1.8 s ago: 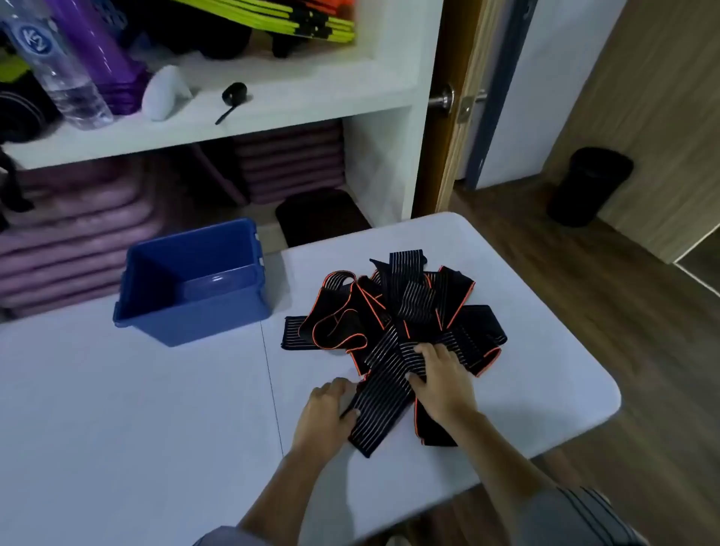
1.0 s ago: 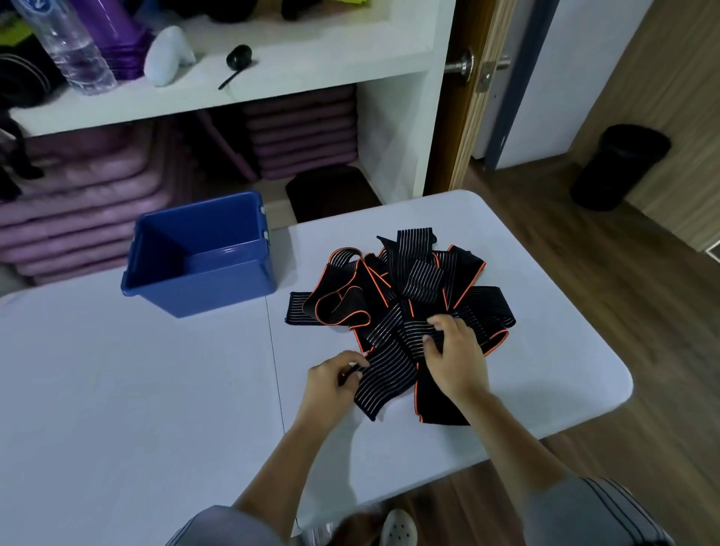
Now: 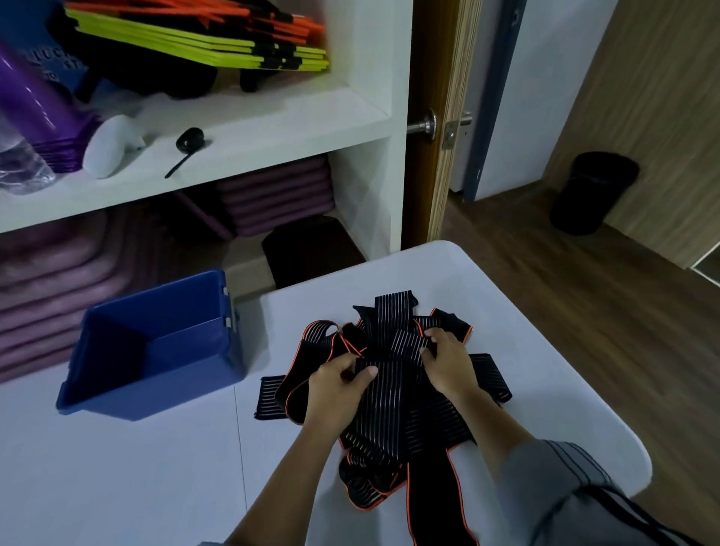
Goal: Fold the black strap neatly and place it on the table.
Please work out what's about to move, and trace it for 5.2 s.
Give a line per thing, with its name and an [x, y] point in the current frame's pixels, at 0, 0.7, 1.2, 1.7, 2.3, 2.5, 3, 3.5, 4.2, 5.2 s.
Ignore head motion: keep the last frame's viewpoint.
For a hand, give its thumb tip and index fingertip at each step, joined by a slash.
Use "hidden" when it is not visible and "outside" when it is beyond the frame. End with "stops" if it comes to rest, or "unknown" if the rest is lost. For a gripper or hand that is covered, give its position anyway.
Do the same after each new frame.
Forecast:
black strap with thin white stripes: [382, 403] [382, 398] [373, 372] [254, 405] outside outside outside outside outside outside
left hand: [373, 367]/[359, 382] [371, 360]/[355, 376] [349, 292]/[345, 283] [188, 273]/[141, 215] outside outside outside outside outside outside
right hand: [424, 347]/[426, 330] [411, 332]/[412, 327] [402, 253]/[370, 274] [219, 282]/[204, 261] outside outside outside outside outside [79, 542]/[94, 511]

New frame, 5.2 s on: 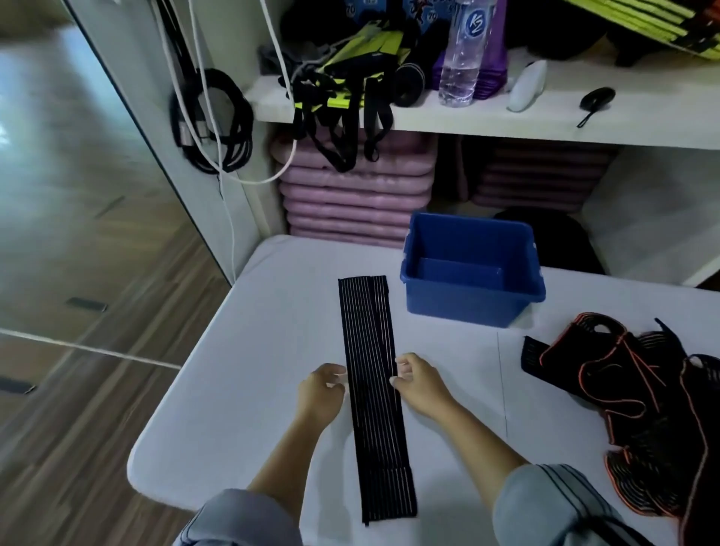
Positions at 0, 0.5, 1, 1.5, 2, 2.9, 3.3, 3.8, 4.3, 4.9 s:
black strap with thin white stripes: [375, 394] [372, 367] [372, 359] [374, 363] [376, 384] [381, 388] [384, 393] [382, 391] [381, 378] [378, 378]
left hand: [335, 386]/[345, 372] [346, 308]/[341, 291] [350, 295]/[350, 281] [342, 312]/[341, 300] [351, 345]/[348, 334] [354, 417]/[363, 404] [381, 478]/[384, 465] [389, 510]/[381, 462] [376, 459]/[372, 450] [376, 451]/[371, 437]
right hand: [392, 377]/[395, 361] [364, 305]/[382, 288] [369, 294]/[379, 280] [380, 318]/[386, 296] [391, 355]/[392, 326] [404, 415]/[398, 382] [409, 510]/[399, 477] [416, 502]/[401, 472] [403, 471]/[405, 443] [403, 455]/[399, 444]

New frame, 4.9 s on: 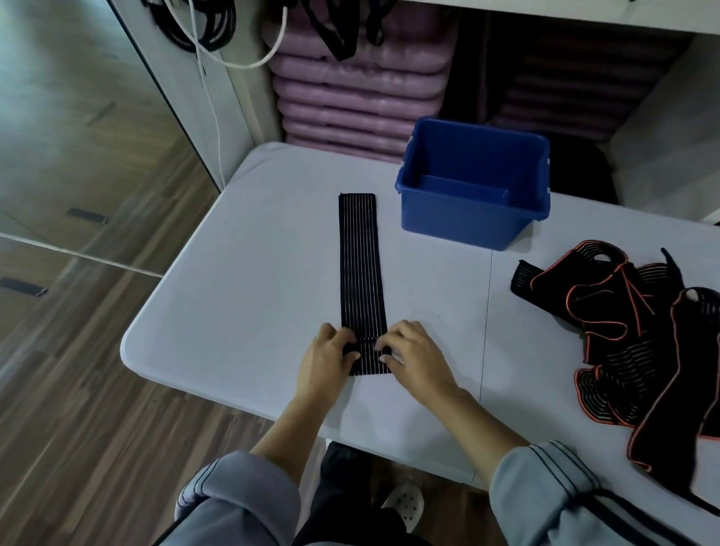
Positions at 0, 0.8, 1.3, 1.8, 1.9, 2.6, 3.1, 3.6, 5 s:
black strap with thin white stripes: [362, 285] [360, 276] [359, 275] [353, 266] [353, 267] [346, 274] [345, 273] [338, 284] [316, 201]
left hand: [355, 350]/[351, 339] [347, 329]/[343, 315] [354, 351]/[352, 314] [346, 304]/[337, 300] [347, 307]/[340, 286] [342, 296]/[334, 303] [346, 317]/[343, 284] [330, 283]/[318, 275] [306, 196]/[299, 190]
right hand: [380, 356]/[377, 346] [378, 322]/[383, 322] [375, 351]/[374, 319] [372, 304]/[377, 286] [371, 304]/[367, 281] [369, 287]/[386, 305] [369, 312]/[362, 278] [354, 288]/[357, 263] [326, 194]/[332, 197]

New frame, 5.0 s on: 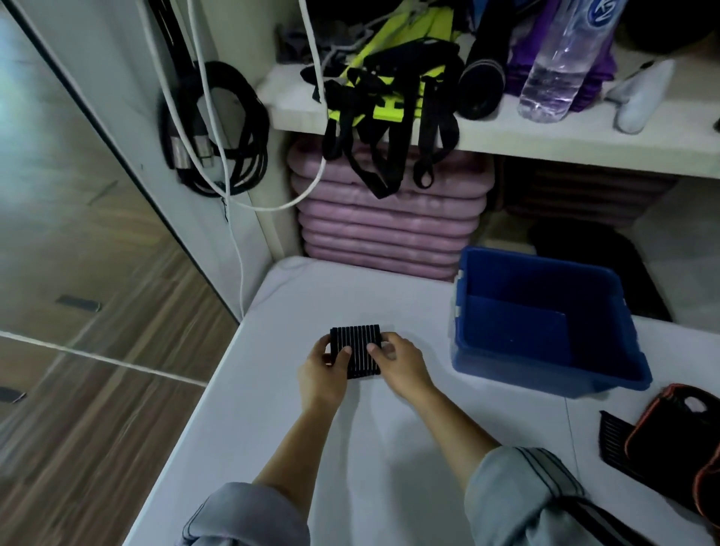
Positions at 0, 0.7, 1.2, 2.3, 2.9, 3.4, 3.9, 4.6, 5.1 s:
black strap with thin white stripes: [357, 350] [337, 330] [336, 329] [338, 327] [341, 336] [339, 337] [335, 331] stops
left hand: [346, 348]/[335, 335] [322, 325]/[316, 318] [322, 328]/[314, 314] [319, 323]/[314, 323] [321, 327]/[315, 323] [320, 335]/[315, 312] [320, 326]/[311, 303] [319, 325]/[316, 304] [319, 328]/[312, 309]
right hand: [369, 343]/[372, 340] [341, 329]/[345, 298] [344, 329]/[347, 299] [345, 330]/[355, 305] [351, 325]/[358, 316] [347, 331]/[345, 306] [342, 324]/[340, 304] [343, 322]/[341, 303] [344, 324]/[346, 303]

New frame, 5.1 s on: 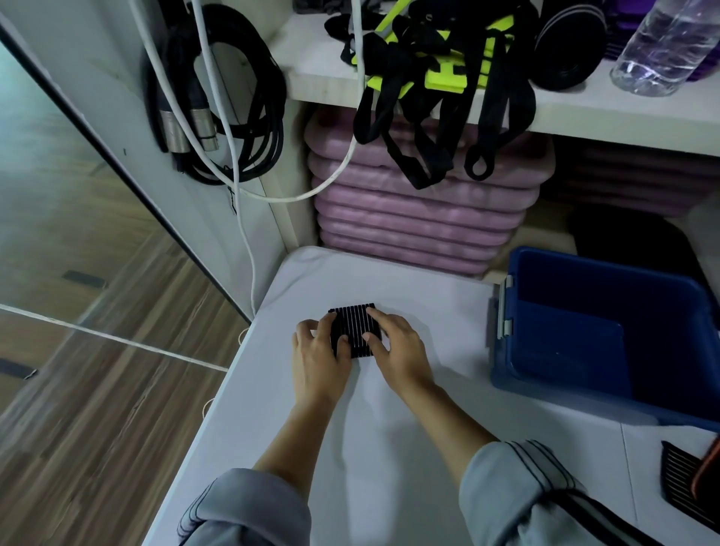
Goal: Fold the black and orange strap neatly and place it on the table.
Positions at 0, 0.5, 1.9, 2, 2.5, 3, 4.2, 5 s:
black strap with thin white stripes: [354, 330] [346, 316] stops
left hand: [341, 336]/[332, 313] [429, 452]/[432, 432] outside outside outside outside outside unknown
right hand: [369, 332]/[371, 307] [482, 466]/[489, 437] outside outside outside outside outside unknown

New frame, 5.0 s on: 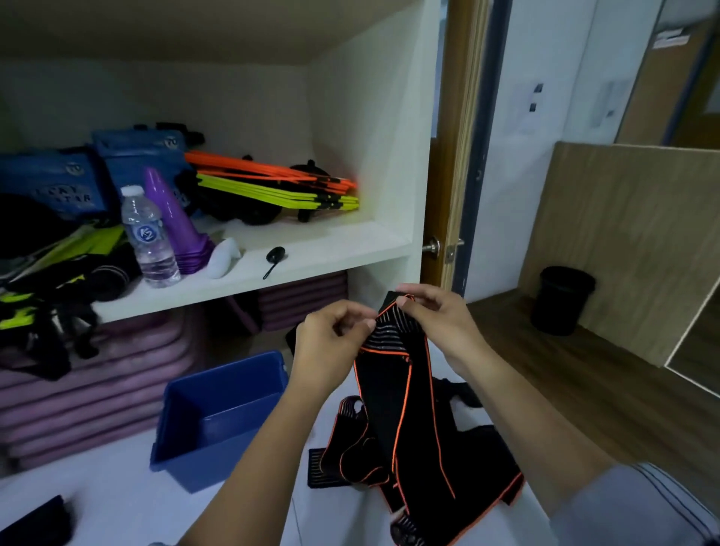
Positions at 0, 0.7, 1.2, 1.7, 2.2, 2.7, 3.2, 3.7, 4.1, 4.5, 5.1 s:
black strap with orange edges: [411, 411] [314, 408] [261, 397] [253, 400] [249, 407] [233, 407] [234, 400] [241, 388] [243, 387] [236, 397] [220, 545]
left hand: [371, 321]/[378, 316] [288, 306]/[286, 299] [269, 315]/[261, 289] [236, 311]/[223, 307] [241, 303]/[237, 287] [234, 289]/[225, 282] [224, 284]/[220, 283] [215, 304]/[220, 302] [213, 306]/[214, 316] [210, 337]/[221, 334] [205, 461]/[212, 467]
right hand: [398, 300]/[393, 289] [306, 326]/[299, 288] [290, 302]/[280, 278] [253, 316]/[250, 287] [255, 295]/[255, 285] [249, 284]/[246, 274] [245, 282]/[241, 274] [236, 287]/[242, 262] [244, 305]/[236, 296] [236, 325]/[241, 302] [248, 470]/[247, 451]

